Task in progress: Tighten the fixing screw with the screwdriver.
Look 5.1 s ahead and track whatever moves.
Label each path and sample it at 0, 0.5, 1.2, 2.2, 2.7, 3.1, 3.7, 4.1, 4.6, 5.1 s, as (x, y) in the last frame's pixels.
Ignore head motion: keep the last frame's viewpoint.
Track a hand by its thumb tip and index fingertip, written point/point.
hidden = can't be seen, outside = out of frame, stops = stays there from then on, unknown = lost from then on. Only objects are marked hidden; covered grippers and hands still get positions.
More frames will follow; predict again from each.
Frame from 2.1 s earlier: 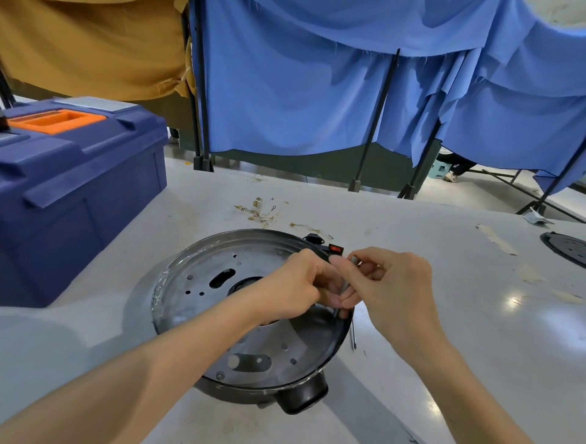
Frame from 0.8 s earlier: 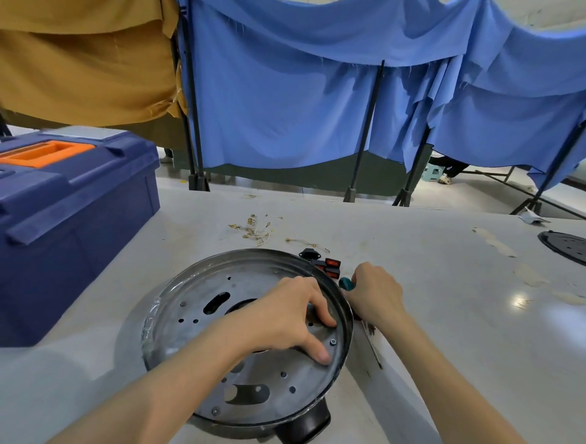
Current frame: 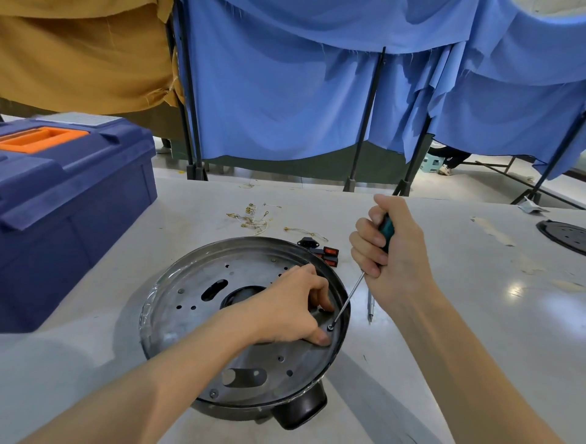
teal-handled screwdriver: (368, 268) (353, 278) hidden (351, 305) (332, 293) (315, 302) (301, 285) (289, 284) (312, 295) (286, 292)
left hand: (333, 341)/(329, 312) (333, 340)/(328, 312) (334, 340)/(328, 312) (334, 338)/(330, 310) (334, 339)/(330, 308) (344, 309)/(349, 286) (351, 277)/(359, 273) (343, 275)/(358, 280) (360, 286)/(374, 288) (350, 284)/(362, 287)
right hand: (372, 200)/(380, 223) (356, 206)/(367, 233) (356, 232)/(348, 218) (374, 228)/(393, 254) (391, 193)/(364, 239) (390, 194)/(357, 237) (360, 189)/(332, 226) (332, 180)/(361, 236) (388, 205)/(373, 249) (330, 190)/(364, 240)

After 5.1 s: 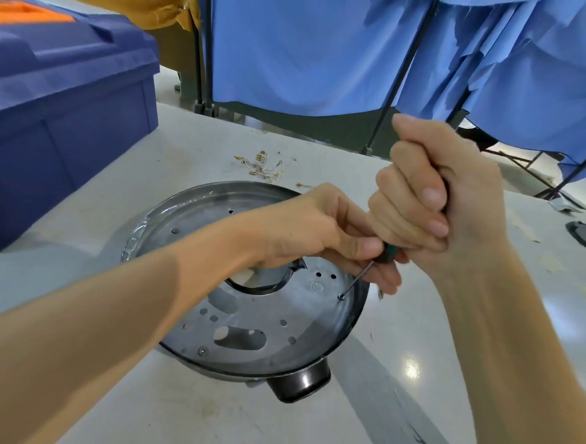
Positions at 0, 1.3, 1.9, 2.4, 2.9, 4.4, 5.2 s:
round metal cooker base with black rim: (248, 279) (248, 279) (263, 263) (261, 260) (263, 257) (276, 236) (349, 208)
teal-handled screwdriver: (389, 249) (395, 252) (387, 229) (381, 235) (454, 240) (412, 258) (468, 279)
left hand: (383, 255)/(397, 261) (383, 273)/(399, 248) (384, 369)/(314, 308) (304, 331)/(342, 289) (307, 333)/(331, 304) (309, 279)/(330, 237) (317, 283)/(395, 238)
right hand: (387, 127)/(432, 198) (485, 155)/(440, 215) (400, 171)/(382, 140) (385, 188)/(380, 142) (480, 180)/(487, 168) (340, 271)/(399, 168) (381, 280)/(464, 213)

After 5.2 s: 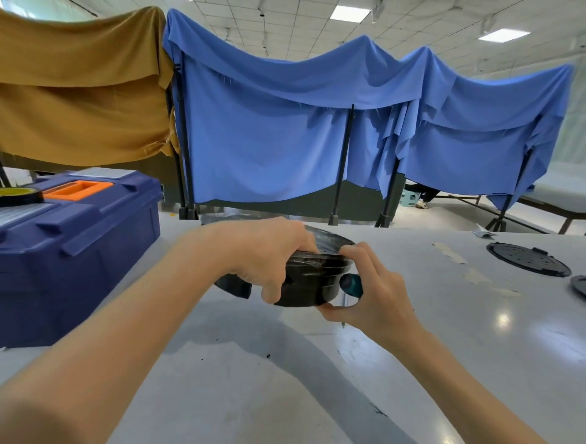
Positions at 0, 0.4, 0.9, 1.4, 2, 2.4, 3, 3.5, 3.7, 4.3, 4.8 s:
round metal cooker base with black rim: (284, 263) (306, 257) (304, 253) (303, 252) (300, 244) (278, 250) (279, 261) (278, 260) (278, 261) (265, 258) (263, 256)
teal-handled screwdriver: (353, 287) (345, 304) (330, 312) (319, 321) (319, 321) (341, 292) (324, 267) (314, 272) (304, 273) (285, 286) (278, 284)
left hand: (276, 303)/(314, 274) (281, 310)/(317, 237) (296, 267)/(305, 288) (292, 291)/(293, 298) (288, 295)/(292, 293) (272, 297)/(278, 293) (276, 314)/(281, 308) (276, 314)/(281, 310) (276, 317)/(280, 314) (270, 315)/(269, 305) (268, 313)/(265, 305)
right hand: (315, 299)/(337, 254) (316, 297)/(331, 267) (307, 294)/(320, 273) (312, 298)/(306, 288) (318, 296)/(311, 295) (304, 280)/(331, 254) (345, 226)/(336, 253) (332, 229)/(322, 256) (330, 226)/(306, 259) (267, 270)/(287, 263) (266, 272)/(262, 255)

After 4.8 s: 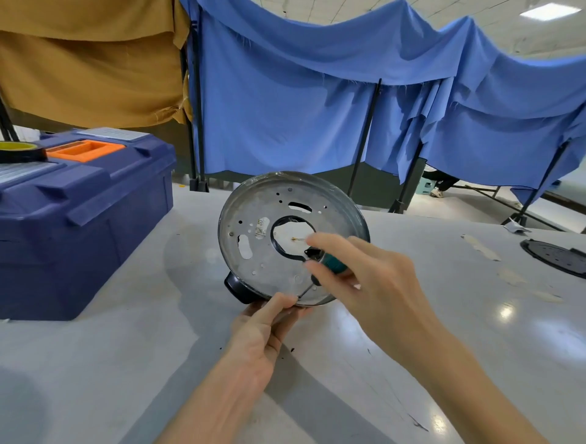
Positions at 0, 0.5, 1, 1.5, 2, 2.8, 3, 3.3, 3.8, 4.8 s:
round metal cooker base with black rim: (293, 239) (290, 239) (285, 233) (277, 229) (293, 234) (293, 237) (299, 241) stops
teal-handled screwdriver: (321, 276) (323, 276) (330, 289) (326, 310) (336, 319) (334, 324) (338, 326) (339, 329) (331, 325) (336, 324)
left hand: (298, 303)/(291, 292) (297, 300)/(290, 289) (292, 297)/(284, 285) (288, 301)/(263, 280) (291, 311)/(270, 279) (292, 313)/(269, 277) (295, 316)/(273, 278) stops
right hand: (309, 261)/(303, 239) (309, 255)/(311, 248) (311, 295)/(334, 283) (325, 306)/(333, 301) (335, 330)/(347, 325) (329, 329)/(345, 341) (329, 321)/(339, 343) (324, 320)/(328, 334) (324, 327)/(332, 336) (334, 331)/(345, 334)

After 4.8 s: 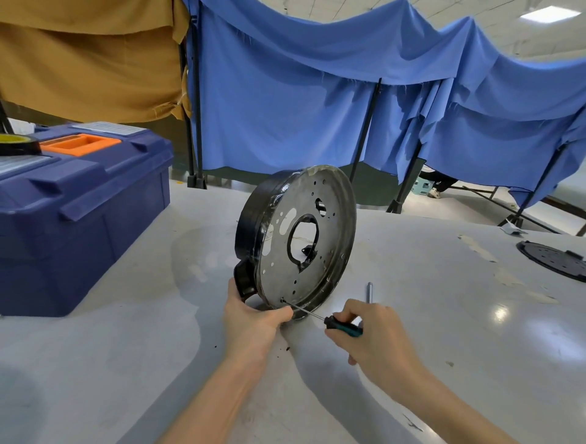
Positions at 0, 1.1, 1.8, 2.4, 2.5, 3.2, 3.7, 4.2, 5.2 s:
round metal cooker base with black rim: (296, 241) (294, 240) (299, 242) (295, 241) (295, 241) (294, 240) (295, 239) (290, 247) (314, 301)
teal-handled screwdriver: (332, 323) (331, 326) (333, 330) (331, 326) (331, 321) (327, 323) (329, 302) (323, 273) (305, 273)
left hand: (291, 318)/(269, 279) (292, 316)/(267, 279) (293, 317)/(269, 282) (290, 316)/(268, 279) (290, 315)/(268, 278) (289, 316)/(267, 280) (293, 316)/(268, 280) (292, 311)/(286, 300) (267, 311)/(257, 317)
right hand: (330, 330)/(341, 334) (321, 323)/(324, 333) (316, 348)/(328, 337) (326, 342)/(331, 330) (333, 329)/(330, 328) (323, 315)/(322, 326) (329, 305)/(323, 300) (313, 258)/(315, 237) (299, 232)/(306, 244)

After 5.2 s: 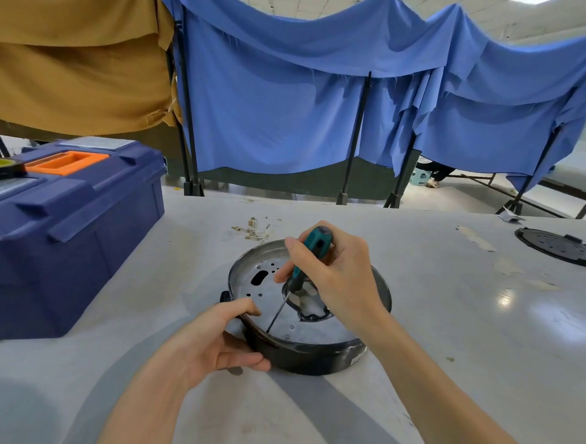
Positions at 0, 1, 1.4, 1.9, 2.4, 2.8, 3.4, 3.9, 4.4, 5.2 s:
round metal cooker base with black rim: (309, 307) (309, 317) (308, 322) stops
teal-handled screwdriver: (296, 281) (286, 292) (276, 291) (268, 287) (263, 288) (260, 287) (261, 288) (263, 288) (274, 288) (256, 293)
left hand: (262, 319)/(255, 325) (243, 332)/(239, 364) (249, 288)/(227, 276) (268, 296)/(278, 281) (276, 304)/(275, 281) (262, 289)/(277, 283) (268, 292)/(278, 282) (268, 294)/(285, 293) (280, 290)/(292, 294) (263, 293)/(280, 294)
right hand: (288, 240)/(296, 251) (276, 247)/(285, 266) (256, 252)/(266, 223) (260, 249)/(246, 229) (250, 254)/(253, 230) (257, 251)/(249, 233) (254, 252)/(252, 238) (226, 191)/(226, 251) (295, 198)/(260, 251) (218, 209)/(251, 258)

